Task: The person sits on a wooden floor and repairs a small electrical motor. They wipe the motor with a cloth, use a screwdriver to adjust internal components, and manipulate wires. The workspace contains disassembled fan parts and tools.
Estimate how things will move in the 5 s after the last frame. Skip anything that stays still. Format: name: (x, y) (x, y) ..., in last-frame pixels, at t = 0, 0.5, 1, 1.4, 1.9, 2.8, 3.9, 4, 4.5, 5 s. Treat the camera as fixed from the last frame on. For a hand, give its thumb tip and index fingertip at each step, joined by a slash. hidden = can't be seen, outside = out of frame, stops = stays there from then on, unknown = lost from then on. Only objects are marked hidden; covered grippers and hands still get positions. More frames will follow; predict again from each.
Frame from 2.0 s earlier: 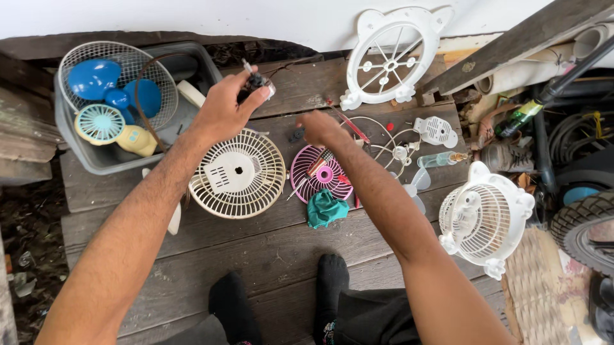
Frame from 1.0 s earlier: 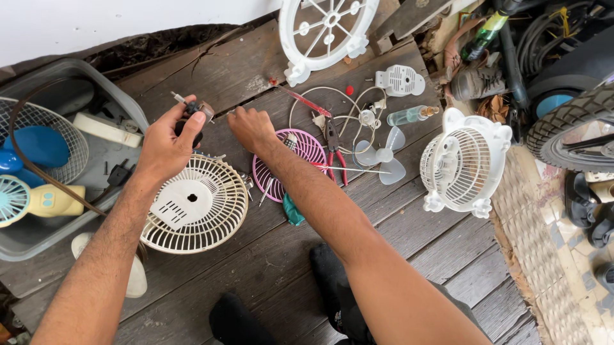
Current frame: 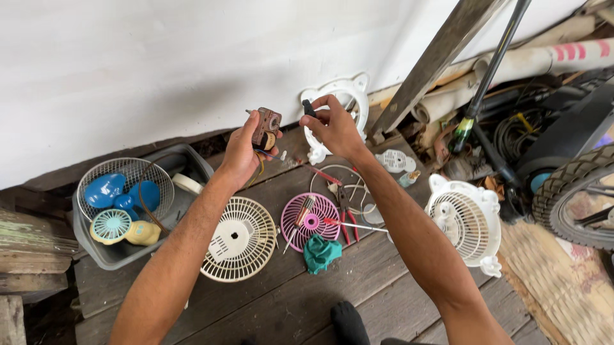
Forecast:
small electric fan motor with wires: (266, 129) (300, 105) (316, 102) (321, 103) (322, 105) (324, 108) (323, 99) (317, 99) (307, 96) (333, 106)
black motor bearing bracket: (308, 108) (321, 84) (328, 90) (333, 91) (333, 95) (332, 105) (331, 105) (325, 104) (308, 109) (333, 124)
left hand: (252, 113)/(275, 123) (275, 75)/(313, 88) (291, 65)/(335, 91) (297, 67)/(339, 93) (300, 65)/(334, 100) (299, 76)/(340, 101) (317, 95)/(324, 69) (309, 92)/(320, 69) (289, 107)/(305, 68) (329, 139)/(341, 86)
right hand: (303, 120)/(313, 110) (334, 96)/(332, 79) (346, 97)/(338, 79) (348, 100)/(345, 80) (335, 114)/(338, 77) (325, 125)/(332, 64) (340, 128)/(341, 67) (335, 125)/(333, 70) (325, 128)/(325, 78) (350, 138)/(357, 98)

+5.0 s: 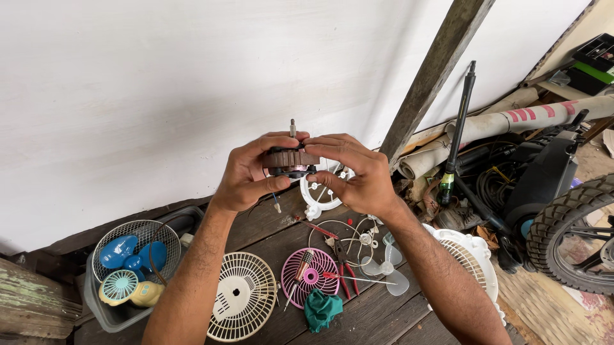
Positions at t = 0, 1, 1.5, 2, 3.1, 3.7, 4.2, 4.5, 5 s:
small electric fan motor with wires: (292, 159) (318, 147) (326, 157) (338, 150) (335, 153) (343, 152) (340, 154) (345, 157) (338, 143)
black motor bearing bracket: (293, 172) (319, 160) (326, 169) hidden (336, 165) (346, 167) (343, 164) stops
left hand: (290, 182)/(296, 145) (316, 172)/(322, 132) (323, 179)/(331, 147) (335, 173)/(342, 133) (332, 177)/(338, 135) (341, 177)/(350, 135) (347, 176)/(352, 132) (352, 175)/(358, 139) (350, 167)/(365, 153)
right hand: (309, 182)/(308, 152) (332, 165)/(334, 127) (334, 174)/(339, 141) (344, 165)/(354, 131) (345, 171)/(348, 137) (351, 169)/(356, 133) (352, 171)/(353, 127) (358, 171)/(347, 124) (359, 132)/(337, 147)

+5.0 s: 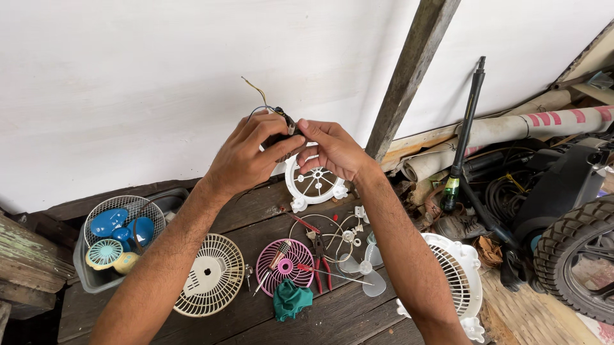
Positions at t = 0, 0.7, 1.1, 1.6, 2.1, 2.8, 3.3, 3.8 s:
small electric fan motor with wires: (282, 129) (286, 144) (286, 163) (283, 188) (287, 202) (284, 205) (277, 211) (284, 228)
black motor bearing bracket: (284, 150) (294, 151) (295, 174) (292, 195) (295, 209) (292, 211) (286, 217) (294, 233)
left hand: (292, 155)/(302, 141) (293, 174)/(268, 120) (291, 167)/(293, 171) (288, 192)/(289, 191) (291, 205)/(292, 204) (289, 208)/(289, 206) (283, 214)/(284, 211) (287, 231)/(288, 227)
right hand: (305, 119)/(290, 134) (302, 139)/(292, 141) (297, 158)/(291, 158) (322, 181)/(323, 180) (346, 218)/(341, 220) (344, 224)/(340, 224) (341, 225)/(340, 225) (336, 222)/(330, 222)

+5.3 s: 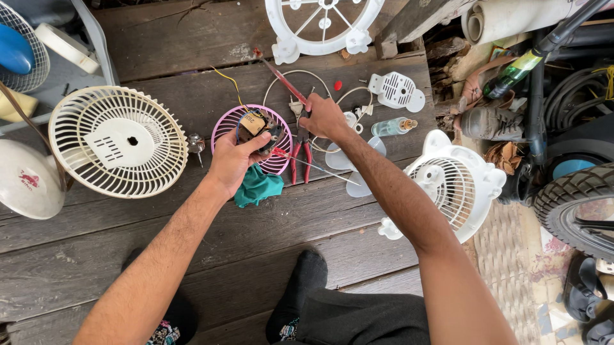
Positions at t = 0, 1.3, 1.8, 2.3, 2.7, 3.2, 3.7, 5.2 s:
small electric fan motor with wires: (258, 129) (251, 130) (251, 132) (248, 132) (247, 132) (255, 131) (272, 111) (300, 59)
black motor bearing bracket: (272, 140) (265, 137) (266, 140) (263, 138) (262, 139) (270, 136) (292, 122) (335, 62)
long metal screw: hidden hidden hidden (293, 114) (300, 102) (307, 101) (320, 101) (357, 71)
red-handled pliers: (302, 148) (317, 151) (325, 155) stops
left hand: (265, 135)/(267, 130) (259, 135)/(261, 131) (257, 135)/(261, 131) (255, 136)/(258, 131) (254, 137)/(257, 132) (261, 134)/(264, 126) (284, 124)/(281, 104) (329, 90)/(301, 53)
right hand: (301, 122)/(311, 109) (311, 130)/(306, 120) (304, 128)/(303, 124) (292, 117)/(290, 117) (306, 110)/(303, 111) (310, 95)/(303, 85) (327, 95)/(325, 82) (363, 90)/(379, 88)

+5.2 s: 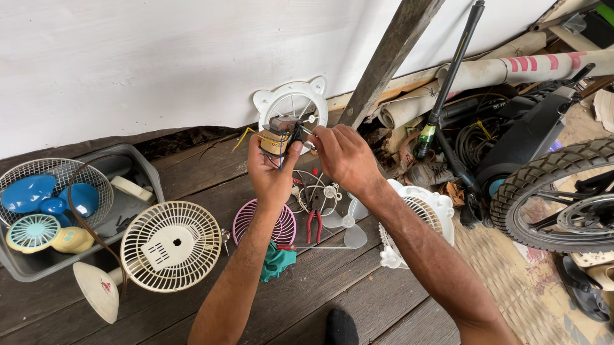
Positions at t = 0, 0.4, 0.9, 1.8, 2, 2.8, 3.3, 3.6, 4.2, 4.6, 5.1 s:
small electric fan motor with wires: (280, 137) (294, 135) (299, 135) (292, 135) (292, 136) (295, 136) (302, 137) (296, 137) (239, 157) (225, 173) (224, 178)
black motor bearing bracket: (296, 134) (310, 133) (316, 132) (308, 133) (308, 135) (310, 135) (317, 137) (311, 136) (251, 155) (236, 171) (236, 176)
long metal screw: (307, 130) (318, 129) (327, 128) (318, 131) (313, 132) (317, 133) (323, 134) (318, 134) hidden hidden hidden
left hand: (298, 146)/(280, 135) (310, 145)/(291, 128) (316, 142)/(298, 126) (308, 143)/(288, 130) (309, 145)/(290, 132) (311, 145)/(293, 132) (316, 146)/(299, 133) (310, 145)/(294, 131) (253, 160)/(237, 155) (239, 176)/(223, 171) (238, 182)/(223, 176)
right hand: (312, 138)/(318, 134) (325, 127)/(332, 136) (324, 133)/(335, 131) (315, 136)/(329, 137) (315, 134)/(328, 141) (319, 133)/(329, 140) (325, 139)/(335, 140) (323, 134)/(329, 141) (270, 204)/(269, 196) (261, 224)/(249, 222) (260, 227)/(252, 225)

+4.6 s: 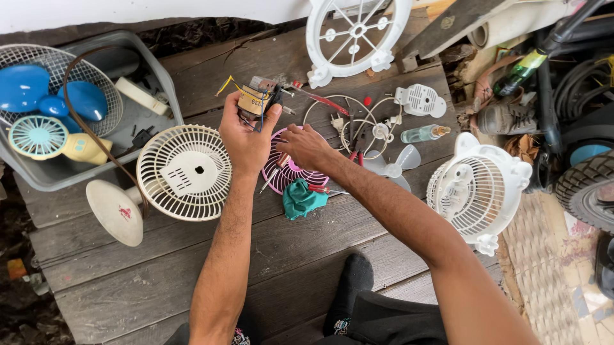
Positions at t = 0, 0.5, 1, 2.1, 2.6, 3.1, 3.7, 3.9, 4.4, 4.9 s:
small electric fan motor with wires: (259, 100) (258, 105) (262, 102) (386, 17) outside outside outside outside outside outside
black motor bearing bracket: (274, 99) (273, 105) (279, 102) (408, 37) outside outside outside outside outside outside
screwdriver with striped handle: (281, 162) (282, 162) (327, 107) outside outside outside outside outside outside outside
left hand: (277, 107)/(257, 94) (275, 115)/(256, 101) (282, 113)/(262, 98) (406, 43)/(383, 4) outside outside outside outside outside outside
right hand: (293, 155)/(280, 150) (292, 157)/(282, 152) (333, 114)/(326, 100) outside/(422, 6) outside outside outside outside outside outside

